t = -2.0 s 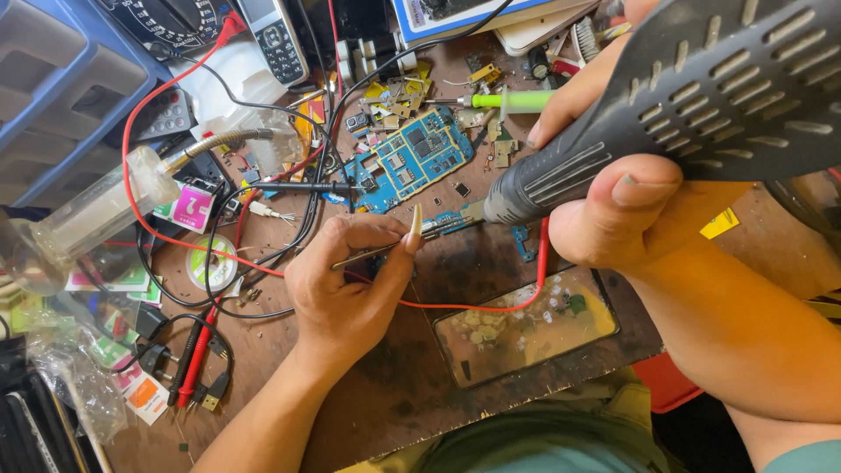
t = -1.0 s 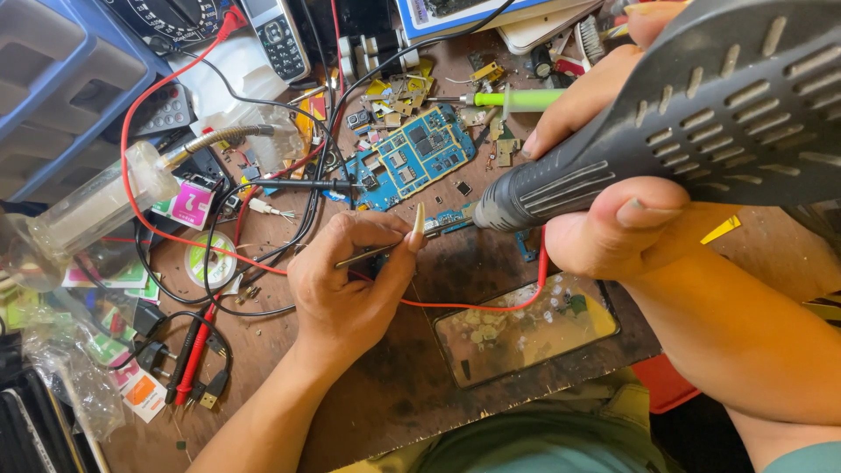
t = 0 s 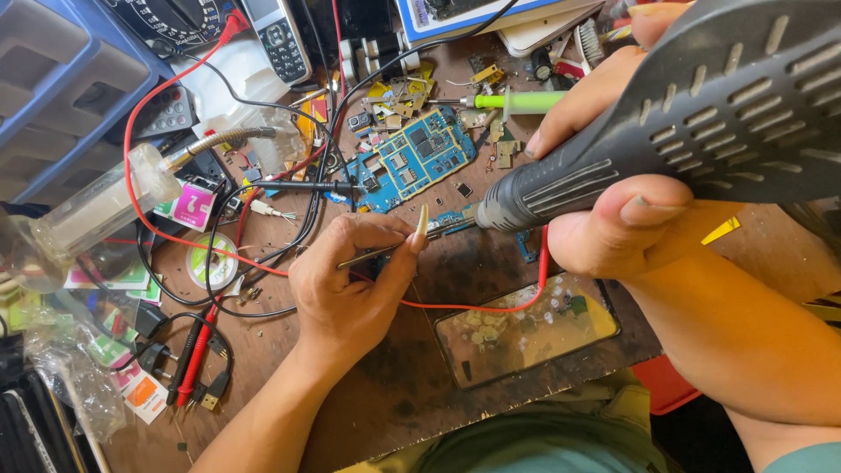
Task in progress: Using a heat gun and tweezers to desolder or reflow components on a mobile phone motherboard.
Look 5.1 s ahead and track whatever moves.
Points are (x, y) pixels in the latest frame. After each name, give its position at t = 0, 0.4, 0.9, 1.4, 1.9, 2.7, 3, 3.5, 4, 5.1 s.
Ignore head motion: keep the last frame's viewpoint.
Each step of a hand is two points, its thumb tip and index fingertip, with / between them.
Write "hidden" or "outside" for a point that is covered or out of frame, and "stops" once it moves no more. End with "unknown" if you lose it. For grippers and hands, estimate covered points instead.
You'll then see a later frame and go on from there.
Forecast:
dark gray heat gun: (670, 131) (679, 111) (682, 75) (677, 76) (679, 77) (677, 120) (678, 120) (689, 126) (659, 128) (643, 165)
right hand: (627, 194)/(612, 186) (665, 151)/(612, 70) (672, 123)/(666, 121) (677, 104)/(685, 88) (672, 107)/(685, 95) (642, 172)/(626, 151) (648, 183)/(596, 180) (665, 178)/(587, 175) (673, 172)/(623, 156) (677, 218)/(570, 158)

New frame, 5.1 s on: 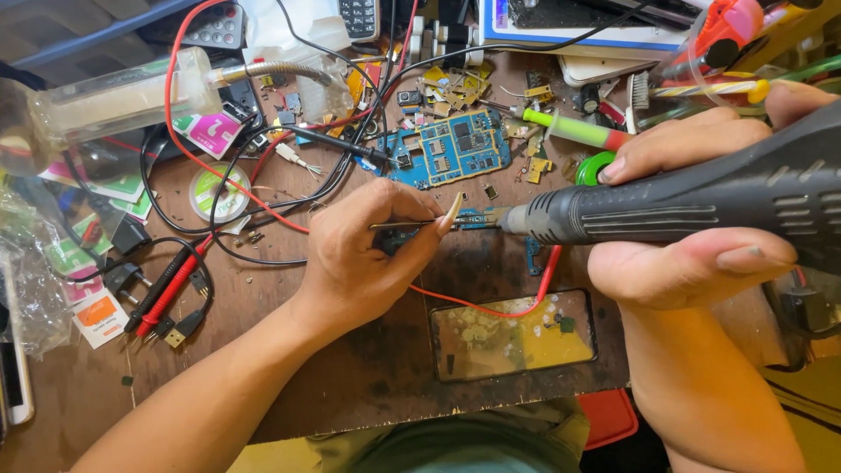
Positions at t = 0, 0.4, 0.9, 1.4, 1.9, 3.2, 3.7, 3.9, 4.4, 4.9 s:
right hand: (758, 244)/(631, 180) (754, 246)/(662, 194) (760, 249)/(660, 194) (751, 249)/(641, 189) (748, 248)/(625, 188) (733, 260)/(645, 176) (744, 253)/(628, 173) (751, 251)/(626, 177) (748, 249)/(629, 176) (758, 255)/(634, 179)

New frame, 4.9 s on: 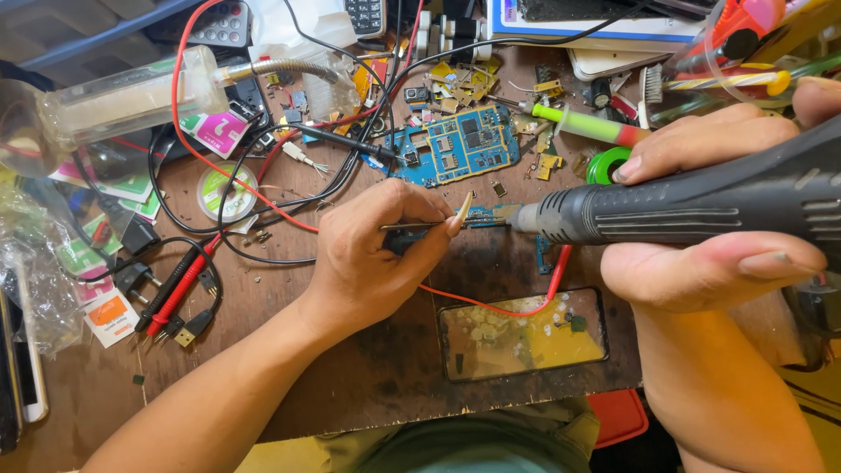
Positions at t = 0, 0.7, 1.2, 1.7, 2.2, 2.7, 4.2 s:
dark gray heat gun: (732, 201) (733, 200) (731, 201) (741, 182) (746, 147) (734, 155) (718, 185)
right hand: (781, 256)/(647, 177) (794, 253)/(647, 182) (786, 255)/(646, 178) (785, 223)/(760, 180) (786, 177)/(772, 155) (768, 176)/(757, 145) (755, 234)/(729, 213)

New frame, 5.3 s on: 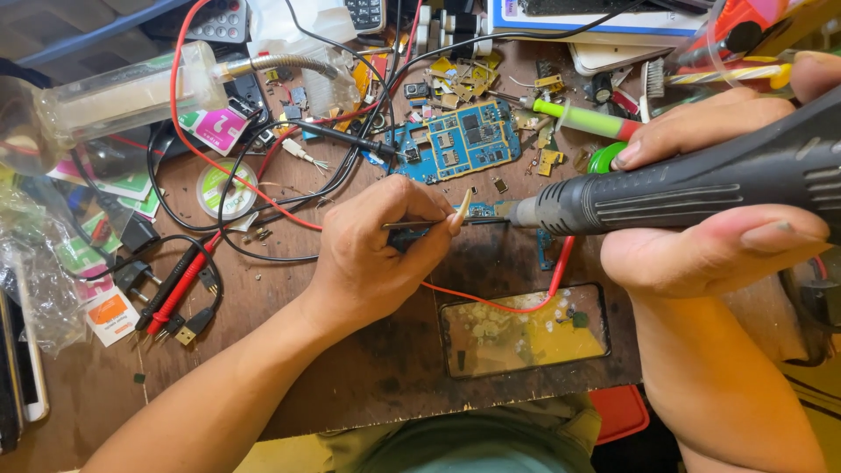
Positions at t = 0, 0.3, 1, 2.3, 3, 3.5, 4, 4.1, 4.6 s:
dark gray heat gun: (725, 181) (728, 179) (736, 189) (733, 194) (730, 198) (744, 184) (762, 164) (764, 162) (747, 180)
right hand: (755, 232)/(733, 207) (774, 214)/(756, 175) (782, 237)/(734, 162) (788, 250)/(674, 160) (786, 253)/(657, 164) (795, 227)/(769, 169) (801, 195)/(780, 152) (791, 197)/(773, 181) (771, 228)/(747, 209)

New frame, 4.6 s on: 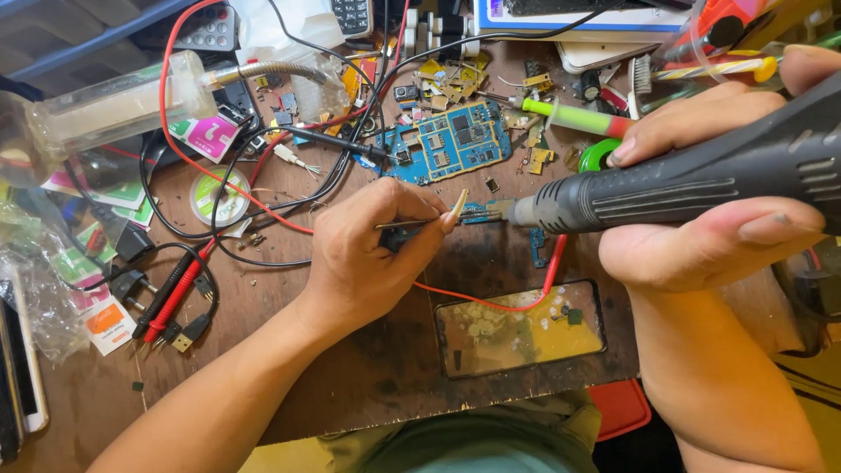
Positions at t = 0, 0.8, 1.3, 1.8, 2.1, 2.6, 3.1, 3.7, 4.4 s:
dark gray heat gun: (723, 176) (724, 178) (755, 170) (719, 190) (712, 197) (724, 186) (734, 165) (721, 147) (729, 143)
right hand: (748, 223)/(724, 205) (746, 228)/(711, 199) (777, 210)/(692, 162) (766, 239)/(638, 171) (771, 251)/(633, 163) (752, 229)/(688, 174) (766, 202)/(729, 193) (747, 176)/(727, 179) (769, 166)/(739, 143)

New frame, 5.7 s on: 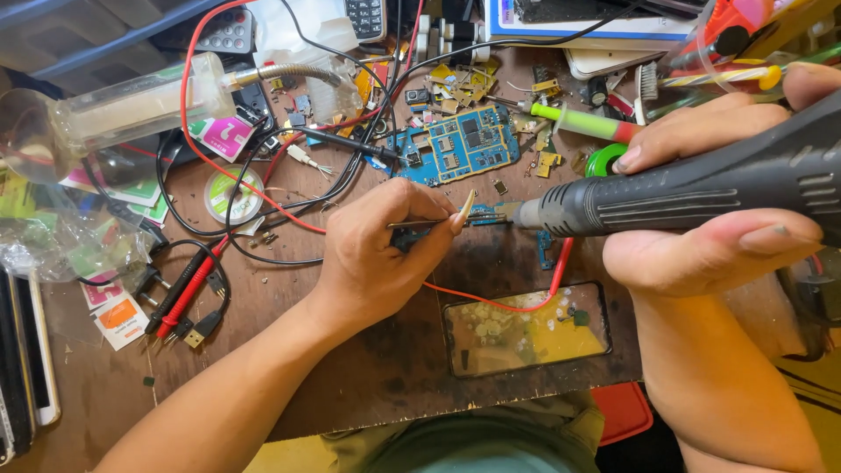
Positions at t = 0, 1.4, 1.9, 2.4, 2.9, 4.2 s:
dark gray heat gun: (725, 184) (739, 173) (740, 153) (735, 176) (717, 187) (731, 180)
right hand: (750, 234)/(719, 218) (752, 197)/(725, 183) (796, 167)/(740, 118) (755, 215)/(733, 209) (746, 233)/(707, 212) (759, 218)/(741, 187)

